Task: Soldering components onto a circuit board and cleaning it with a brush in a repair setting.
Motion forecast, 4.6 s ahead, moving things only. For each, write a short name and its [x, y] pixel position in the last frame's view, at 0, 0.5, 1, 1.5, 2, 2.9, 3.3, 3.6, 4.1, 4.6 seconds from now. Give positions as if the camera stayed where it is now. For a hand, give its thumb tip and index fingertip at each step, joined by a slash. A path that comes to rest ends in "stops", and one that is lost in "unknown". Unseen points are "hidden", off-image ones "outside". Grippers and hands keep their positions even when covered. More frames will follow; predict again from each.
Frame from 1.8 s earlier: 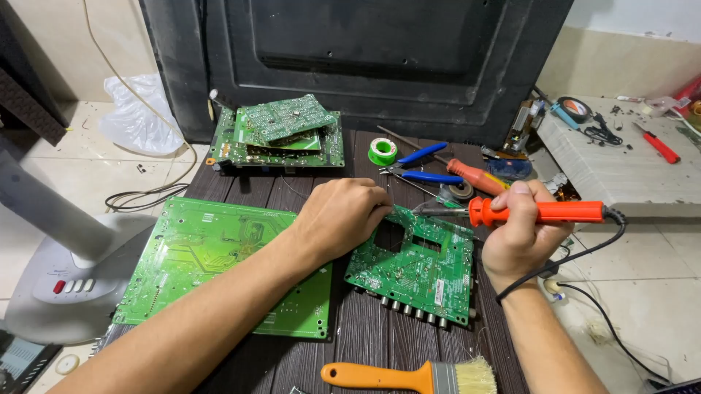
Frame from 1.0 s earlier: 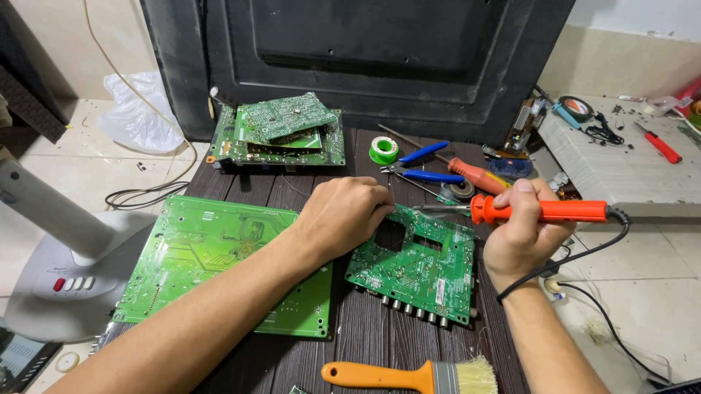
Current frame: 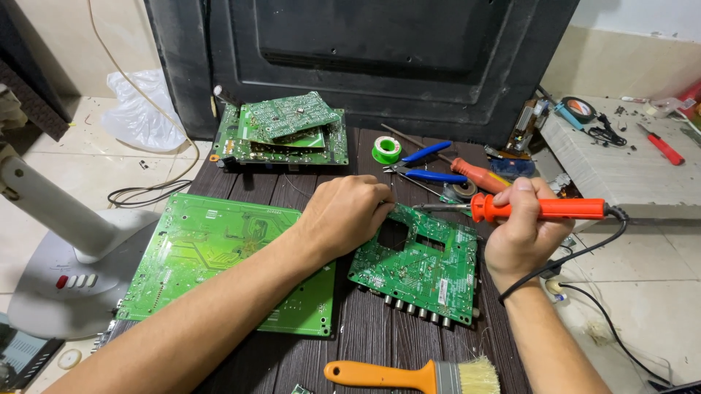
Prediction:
orange soldering iron: [528, 208] [532, 209] [530, 210] [536, 213] [536, 220] [529, 223] stops
left hand: [385, 207]/[385, 204] [389, 204]/[383, 205] [386, 203]/[382, 203] [373, 195]/[365, 201] [362, 195]/[352, 200] stops
right hand: [523, 180]/[508, 208] [525, 187]/[504, 207] [522, 190]/[501, 210] [530, 193]/[512, 210] [528, 207]/[510, 218] [519, 213]/[505, 218] stops

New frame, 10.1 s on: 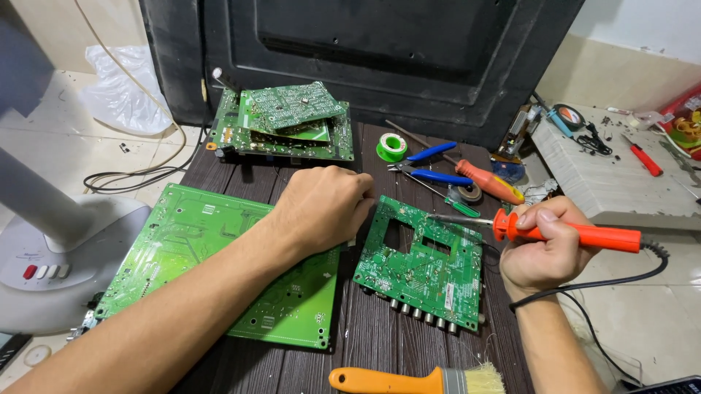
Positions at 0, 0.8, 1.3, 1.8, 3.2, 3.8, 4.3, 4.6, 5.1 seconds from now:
orange soldering iron: [552, 231] [546, 235] [548, 235] [549, 236] [550, 236] [548, 235] [552, 236] [562, 237] [676, 287]
right hand: [547, 220]/[526, 225] [539, 227]/[523, 233] [541, 225]/[524, 233] [542, 225]/[525, 232] [544, 226]/[527, 230] [542, 225]/[525, 229] [546, 227]/[529, 233] [559, 227]/[540, 231] outside/[678, 268]

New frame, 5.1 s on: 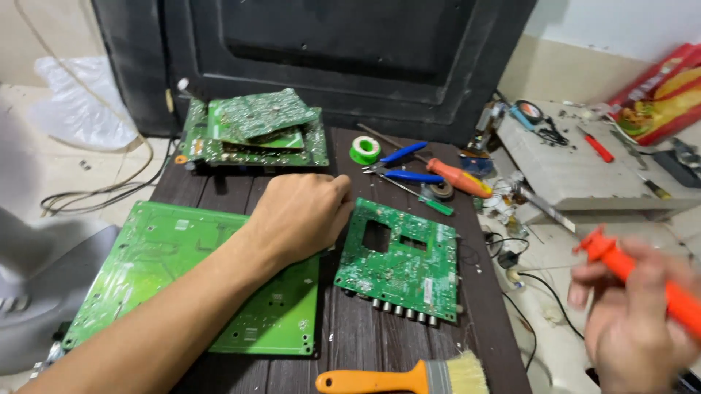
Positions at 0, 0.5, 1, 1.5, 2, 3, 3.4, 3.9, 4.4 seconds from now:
orange soldering iron: [627, 266] outside outside [556, 382] [498, 304] [556, 312] [582, 312] [562, 316] [580, 375]
small green circuit board with two cutouts and metal jacks: [399, 260] [399, 260] [399, 260] [399, 260] [406, 291] [405, 276] [422, 279] stops
thin strand of solder wire: hidden hidden hidden hidden [292, 191] [339, 225] [333, 213] [336, 216] [325, 215]
left hand: [348, 199]/[331, 207] [374, 233]/[371, 216] [373, 232]/[356, 222] [373, 228]/[358, 226] [396, 248]/[375, 253] [451, 298]/[440, 302] [452, 290]/[442, 291] [448, 296]/[443, 301] [432, 288]/[418, 286]
right hand: [649, 264]/[627, 248] outside outside/[545, 387] [505, 393]/[526, 368] [448, 348]/[475, 300] [486, 315]/[534, 309] [506, 321]/[564, 308] [496, 317]/[536, 309] [560, 379]/[560, 379]

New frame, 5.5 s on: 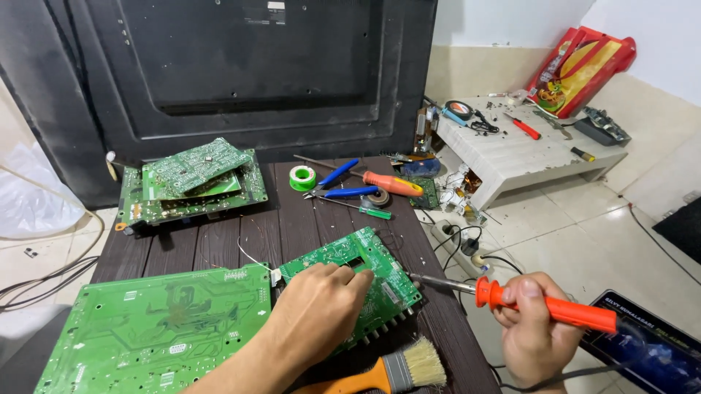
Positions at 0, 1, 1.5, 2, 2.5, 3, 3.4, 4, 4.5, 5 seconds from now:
orange soldering iron: [521, 302] [509, 300] [508, 300] [504, 301] [509, 301] [509, 301] [531, 318] [518, 306] [511, 307] [508, 306]
thin strand of solder wire: [255, 260] [264, 260] [265, 262] [262, 262] [263, 261] [263, 261] [259, 264] [266, 255] stops
left hand: [345, 287]/[350, 296] [359, 286]/[364, 280] [355, 287]/[363, 279] [356, 286]/[363, 278] [354, 288]/[362, 278] [356, 290]/[362, 282] [357, 285]/[358, 287] [367, 281]/[365, 280] [371, 282]/[368, 278] [369, 281]/[369, 277]
right hand: [528, 283]/[507, 301] [513, 283]/[495, 299] [512, 286]/[495, 299] [509, 285]/[490, 300] [513, 285]/[495, 299] [513, 285]/[496, 298] [537, 306]/[518, 313] [520, 295]/[502, 303] [513, 294]/[494, 305] [509, 295]/[492, 305]

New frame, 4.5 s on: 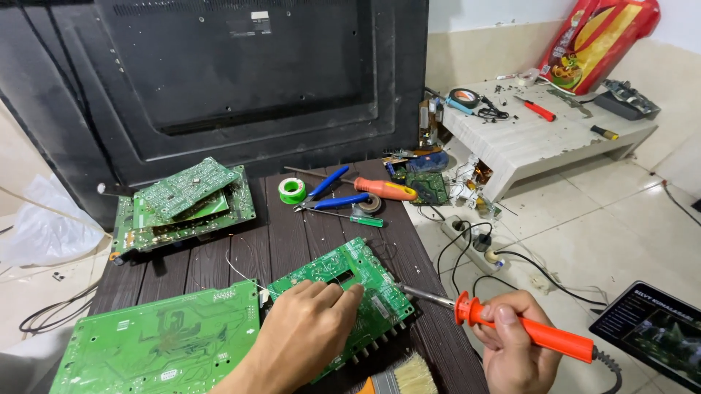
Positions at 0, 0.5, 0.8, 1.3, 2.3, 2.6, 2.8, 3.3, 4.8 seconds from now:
left hand: [356, 300]/[353, 296] [354, 299]/[354, 295] [357, 299]/[355, 296] [360, 298]/[354, 299] [359, 296]/[355, 294] [357, 298]/[359, 288] [358, 296]/[357, 292] [361, 296]/[355, 296] [367, 298]/[366, 287]

